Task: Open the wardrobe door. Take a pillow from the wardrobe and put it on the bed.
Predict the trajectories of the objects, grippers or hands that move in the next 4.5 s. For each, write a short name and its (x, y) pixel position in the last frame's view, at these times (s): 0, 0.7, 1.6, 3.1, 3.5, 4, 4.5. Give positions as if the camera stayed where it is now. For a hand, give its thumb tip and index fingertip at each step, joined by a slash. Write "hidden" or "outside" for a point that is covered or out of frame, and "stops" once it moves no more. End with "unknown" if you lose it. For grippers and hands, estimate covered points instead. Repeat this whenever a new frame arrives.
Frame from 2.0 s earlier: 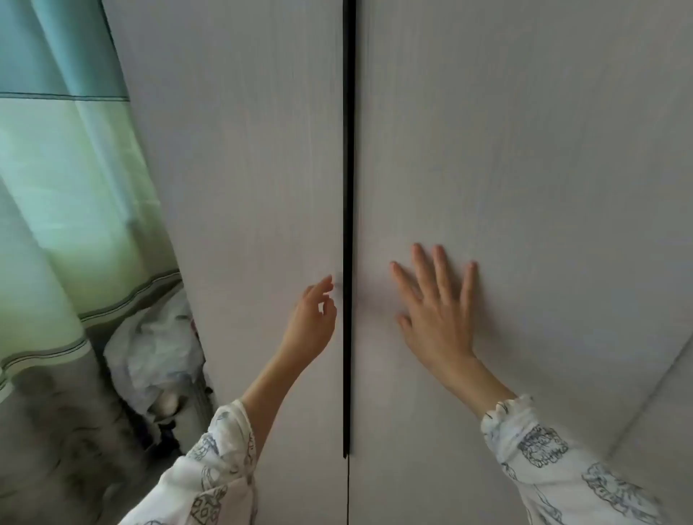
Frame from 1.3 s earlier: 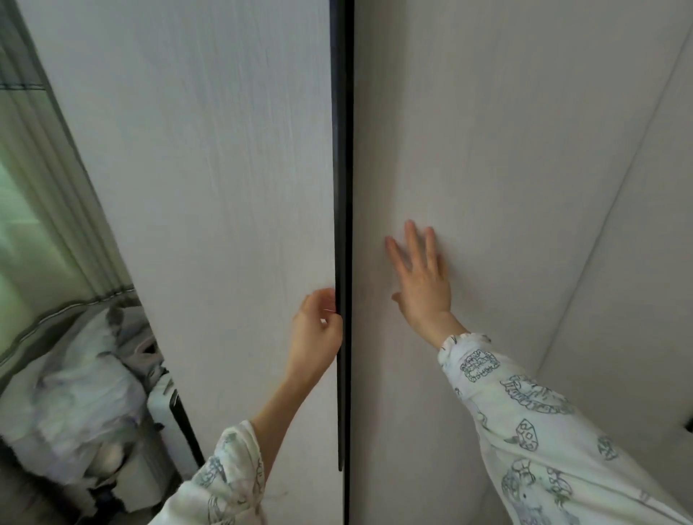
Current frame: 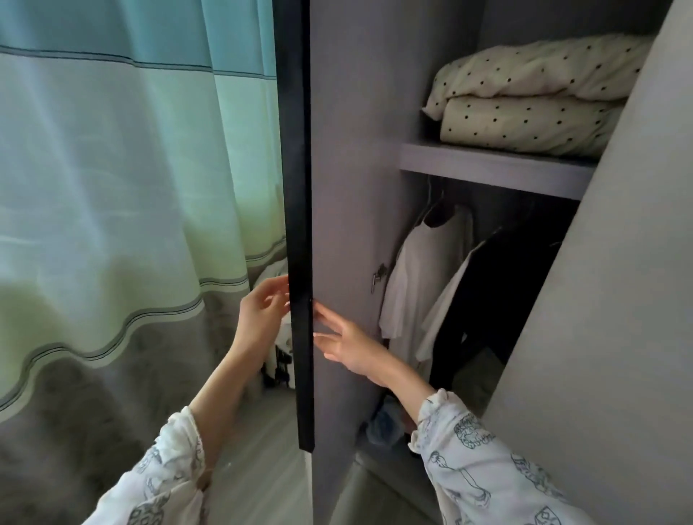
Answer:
plain light wood wardrobe door: (623, 303) (623, 303) outside outside outside outside outside
left hand: (285, 294)/(298, 279) (389, 314)/(395, 287) (576, 246)/(579, 207) outside unknown
right hand: (311, 337)/(309, 299) (440, 300)/(439, 281) (613, 266)/(642, 229) outside outside outside (674, 184)/(680, 161)

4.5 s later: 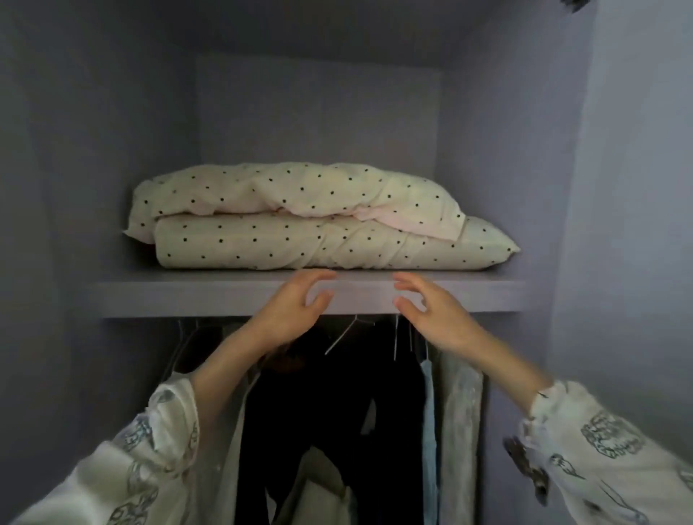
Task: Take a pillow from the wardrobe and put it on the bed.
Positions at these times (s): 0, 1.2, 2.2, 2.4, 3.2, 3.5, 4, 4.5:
cream polka-dot pillow: (303, 191) (317, 183) (357, 129) (391, 160) (374, 241) (364, 242) (356, 247) (361, 276)
left hand: (331, 292)/(338, 275) (310, 201)/(308, 162) (311, 145)/(326, 114) (338, 180)/(356, 148) (365, 338)/(375, 274) (353, 267)/(359, 234) (356, 187)/(342, 147) (301, 262)/(260, 238)
right hand: (393, 298)/(389, 274) (343, 193)/(336, 166) (394, 162)/(392, 120) (427, 192)/(426, 152) (399, 312)/(399, 264) (379, 279)/(384, 246) (377, 293)/(381, 255) (390, 290)/(394, 248)

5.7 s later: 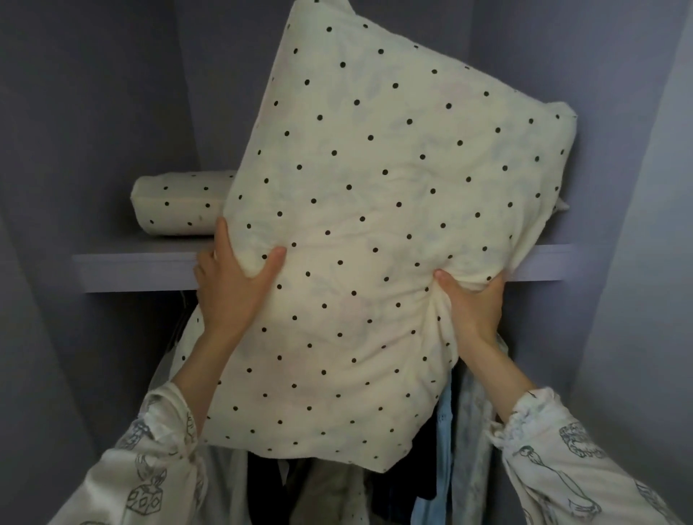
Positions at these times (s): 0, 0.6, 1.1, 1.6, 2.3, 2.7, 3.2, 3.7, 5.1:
cream polka-dot pillow: (363, 244) (352, 249) (354, 358) outside hidden hidden hidden hidden hidden
left hand: (283, 248)/(223, 218) (274, 260)/(223, 238) (274, 346)/(228, 321) outside/(245, 524) outside unknown
right hand: (435, 269)/(482, 258) (436, 251)/(468, 257) (460, 338)/(498, 325) outside unknown

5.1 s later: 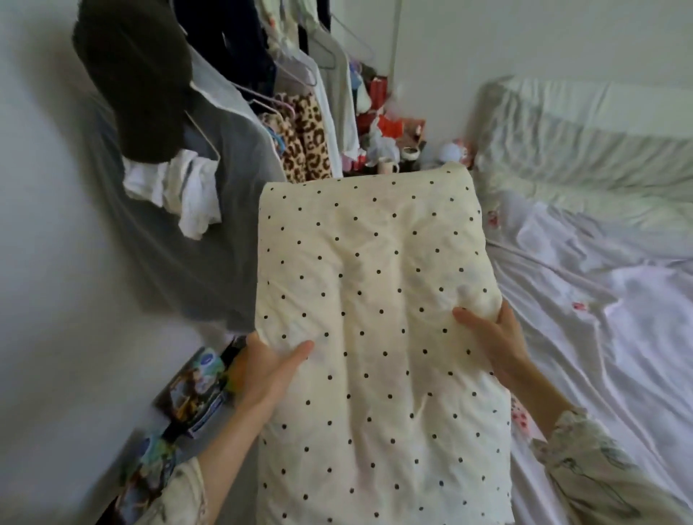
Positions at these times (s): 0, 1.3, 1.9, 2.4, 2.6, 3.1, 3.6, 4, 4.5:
cream polka-dot pillow: (379, 341) (471, 171) (489, 127) (524, 122) (537, 124) (563, 143) (560, 174) (550, 186) (557, 180)
left hand: (314, 342)/(275, 331) (443, 151)/(425, 148) (471, 101)/(461, 101) (513, 93)/(505, 93) (529, 94)/(522, 93) (570, 112)/(566, 112) (563, 152)/(564, 153) (550, 168)/(547, 169) (566, 158)/(563, 155)
right hand: (455, 307)/(475, 291) (519, 151)/(535, 153) (525, 113)/(537, 117) (563, 109)/(573, 116) (575, 112)/(585, 122) (599, 132)/(607, 148) (584, 171)/(592, 185) (558, 186)/(566, 200) (563, 187)/(565, 195)

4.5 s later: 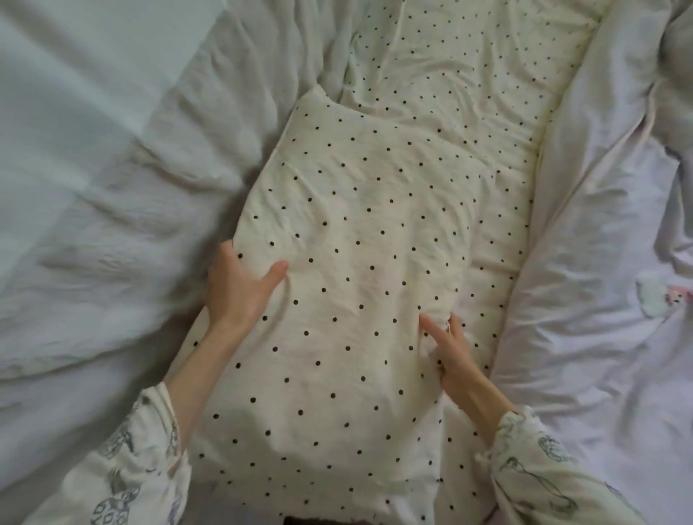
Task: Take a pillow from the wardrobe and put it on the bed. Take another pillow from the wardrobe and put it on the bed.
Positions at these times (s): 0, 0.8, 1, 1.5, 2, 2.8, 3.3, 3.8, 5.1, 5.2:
cream polka-dot pillow: (341, 292) (315, 285) (310, 278) (312, 280) (312, 280) hidden hidden hidden hidden hidden
left hand: (286, 258)/(240, 243) (229, 305)/(178, 276) (226, 307)/(185, 271) (273, 380)/(266, 339) (309, 392)/(303, 363) unknown
right hand: (418, 315)/(428, 306) (381, 368)/(396, 364) (376, 385)/(385, 377) (354, 408)/(386, 356) (406, 433)/(426, 383) unknown

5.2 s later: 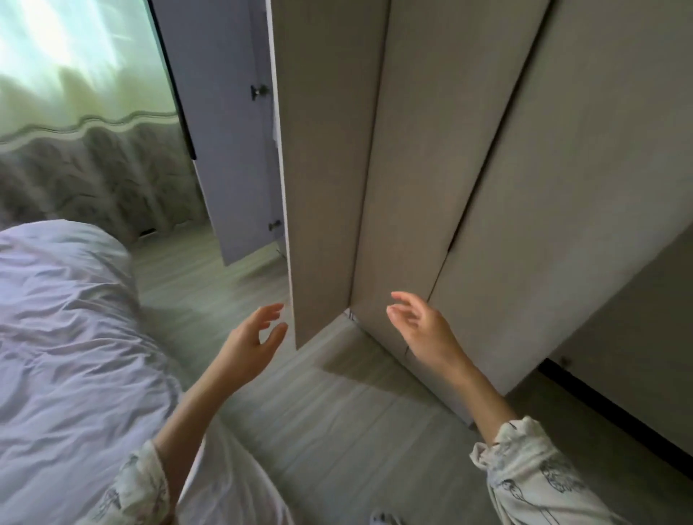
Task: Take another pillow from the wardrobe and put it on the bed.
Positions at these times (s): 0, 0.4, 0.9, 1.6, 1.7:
left hand: (283, 326)/(281, 305) (245, 237)/(237, 227) (155, 198)/(146, 193) (165, 121)/(165, 117) (179, 108)/(180, 105)
right hand: (387, 309)/(387, 294) (302, 215)/(298, 210) (195, 172)/(192, 168) (198, 100)/(200, 98) (209, 88)/(211, 86)

